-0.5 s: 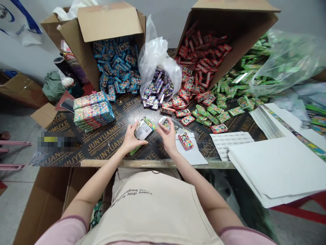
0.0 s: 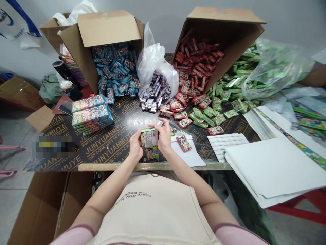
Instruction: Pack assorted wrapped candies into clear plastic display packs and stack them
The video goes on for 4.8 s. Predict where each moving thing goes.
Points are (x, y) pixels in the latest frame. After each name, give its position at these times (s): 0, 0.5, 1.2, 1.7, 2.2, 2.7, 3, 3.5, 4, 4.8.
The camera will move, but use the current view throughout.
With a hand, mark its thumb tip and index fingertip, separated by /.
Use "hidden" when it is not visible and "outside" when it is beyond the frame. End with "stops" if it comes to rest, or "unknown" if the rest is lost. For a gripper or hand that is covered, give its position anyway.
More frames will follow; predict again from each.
clear display pack with printed card: (150, 144) (153, 145) (157, 147) (156, 147) (155, 147) (153, 148) (147, 142) (128, 146) (148, 146) (144, 149)
left hand: (140, 129)/(143, 133) (150, 131)/(147, 130) (153, 134)/(156, 135) (152, 133)/(155, 136) (152, 134)/(152, 136) (154, 134)/(151, 136) (139, 129)/(141, 128) (138, 157)/(145, 147) (146, 133)/(144, 129) (141, 141)/(142, 141)
right hand: (156, 125)/(159, 120) (157, 128)/(157, 128) (169, 130)/(162, 128) (173, 137)/(173, 139) (165, 127)/(167, 128) (150, 133)/(154, 132) (165, 127)/(161, 123) (172, 141)/(169, 144) (161, 130)/(161, 123) (151, 137)/(152, 133)

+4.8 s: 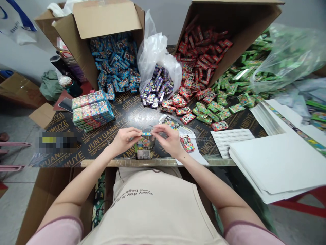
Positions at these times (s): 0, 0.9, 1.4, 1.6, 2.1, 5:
clear display pack with printed card: (145, 146) (142, 146) (141, 147) (142, 147) (107, 134) (96, 122)
left hand: (142, 137)/(143, 137) (141, 135)/(142, 138) (147, 139)/(142, 137) (145, 135)/(143, 136) (116, 137)/(118, 128) (103, 130)/(97, 124)
right hand: (153, 134)/(154, 129) (144, 131)/(150, 131) (139, 135)/(146, 134) (140, 135)/(146, 132) (144, 119)/(144, 119) (180, 115)/(181, 113)

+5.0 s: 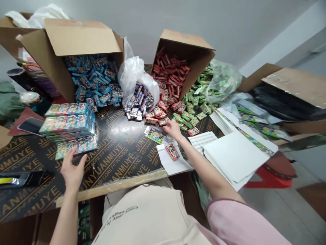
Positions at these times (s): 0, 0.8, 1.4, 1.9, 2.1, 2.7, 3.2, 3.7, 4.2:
clear display pack with printed card: (156, 135) (156, 122) (141, 157) (140, 165) (139, 166) (137, 157) (143, 154) (142, 160) (142, 162)
left hand: (85, 154)/(76, 147) (131, 146)/(124, 128) (140, 154)/(147, 152) (144, 163)/(146, 159) (142, 160)/(144, 160) (135, 153)/(130, 163) (143, 152)/(141, 147) (140, 152)/(139, 148) (141, 151)/(139, 152)
right hand: (162, 126)/(162, 124) (162, 117)/(167, 118) (140, 145)/(145, 131) (145, 156)/(137, 141) (142, 153)/(136, 140) (140, 159)/(136, 149) (152, 130)/(147, 137) (147, 145)/(146, 143) (147, 149)/(145, 150)

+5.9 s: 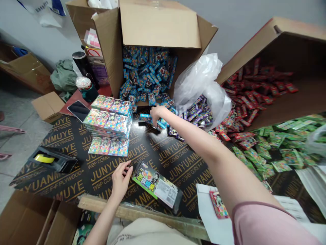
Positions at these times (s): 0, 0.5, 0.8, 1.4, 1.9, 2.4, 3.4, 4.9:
clear display pack with printed card: (156, 186) (156, 186) (156, 186) (156, 186) (156, 186) (156, 186) (169, 201) (163, 224)
handful of blue wrapped candies: hidden (158, 91) (157, 94) (153, 114) (151, 125) stops
blue wrapped candy: hidden (168, 160) (168, 160) (168, 160) (169, 158) (175, 191) (175, 178) hidden
left hand: (131, 167)/(132, 162) (132, 166)/(132, 162) (132, 165)/(132, 162) (135, 170)/(134, 163) (169, 197)/(164, 180) (187, 212)/(184, 195) (172, 213)/(179, 182) (204, 211)/(192, 205)

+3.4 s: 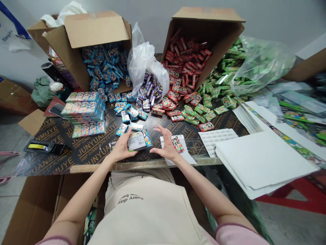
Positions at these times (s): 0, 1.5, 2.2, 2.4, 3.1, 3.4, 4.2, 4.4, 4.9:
clear display pack with printed card: (131, 142) (123, 150) (127, 146) (129, 144) (125, 148) (125, 148) (129, 144) stops
purple wrapped candy: hidden (145, 134) (147, 144) (146, 143) hidden hidden hidden hidden hidden
red wrapped candy: hidden hidden hidden hidden (141, 131) (141, 140) (149, 143) (148, 143) hidden
handful of green wrapped candies: hidden hidden hidden hidden hidden hidden (192, 114) (192, 114) (200, 109)
left hand: (136, 151)/(133, 127) (145, 134)/(143, 138) (134, 154)/(134, 132) (134, 153)/(133, 130) (139, 135)/(140, 135) (142, 135)/(143, 138) (134, 154)/(132, 130) (134, 154)/(133, 131) (135, 153)/(134, 133)
right hand: (148, 150)/(155, 126) (145, 147)/(146, 123) (147, 152)/(144, 135) (145, 154)/(146, 131) (146, 133)/(141, 129) (142, 151)/(141, 131) (150, 152)/(146, 135) (148, 154)/(146, 132) (177, 113)/(187, 103)

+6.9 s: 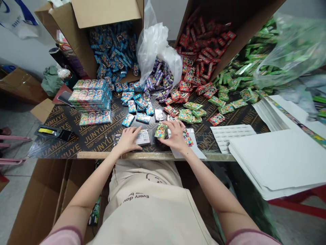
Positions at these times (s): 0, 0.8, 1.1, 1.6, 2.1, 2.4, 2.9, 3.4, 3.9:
clear display pack with printed card: (135, 138) (138, 126) (147, 136) (148, 135) (152, 136) (150, 136) (153, 136) stops
green wrapped candy: (161, 131) (146, 114) (144, 119) hidden hidden hidden hidden hidden hidden
left hand: (143, 147)/(142, 128) (148, 130)/(135, 113) (140, 122)/(144, 123) (142, 122)/(143, 120) (147, 122)/(146, 122) (149, 120)/(147, 119) (151, 125)/(152, 127) (150, 126)/(157, 125) (149, 125)/(151, 127)
right hand: (158, 140)/(159, 125) (154, 130)/(166, 110) (154, 115)/(156, 113) (158, 118)/(159, 115) (158, 118)/(157, 119) (156, 120)/(156, 119) (173, 118)/(168, 117) (179, 128)/(179, 130) (173, 118)/(175, 122)

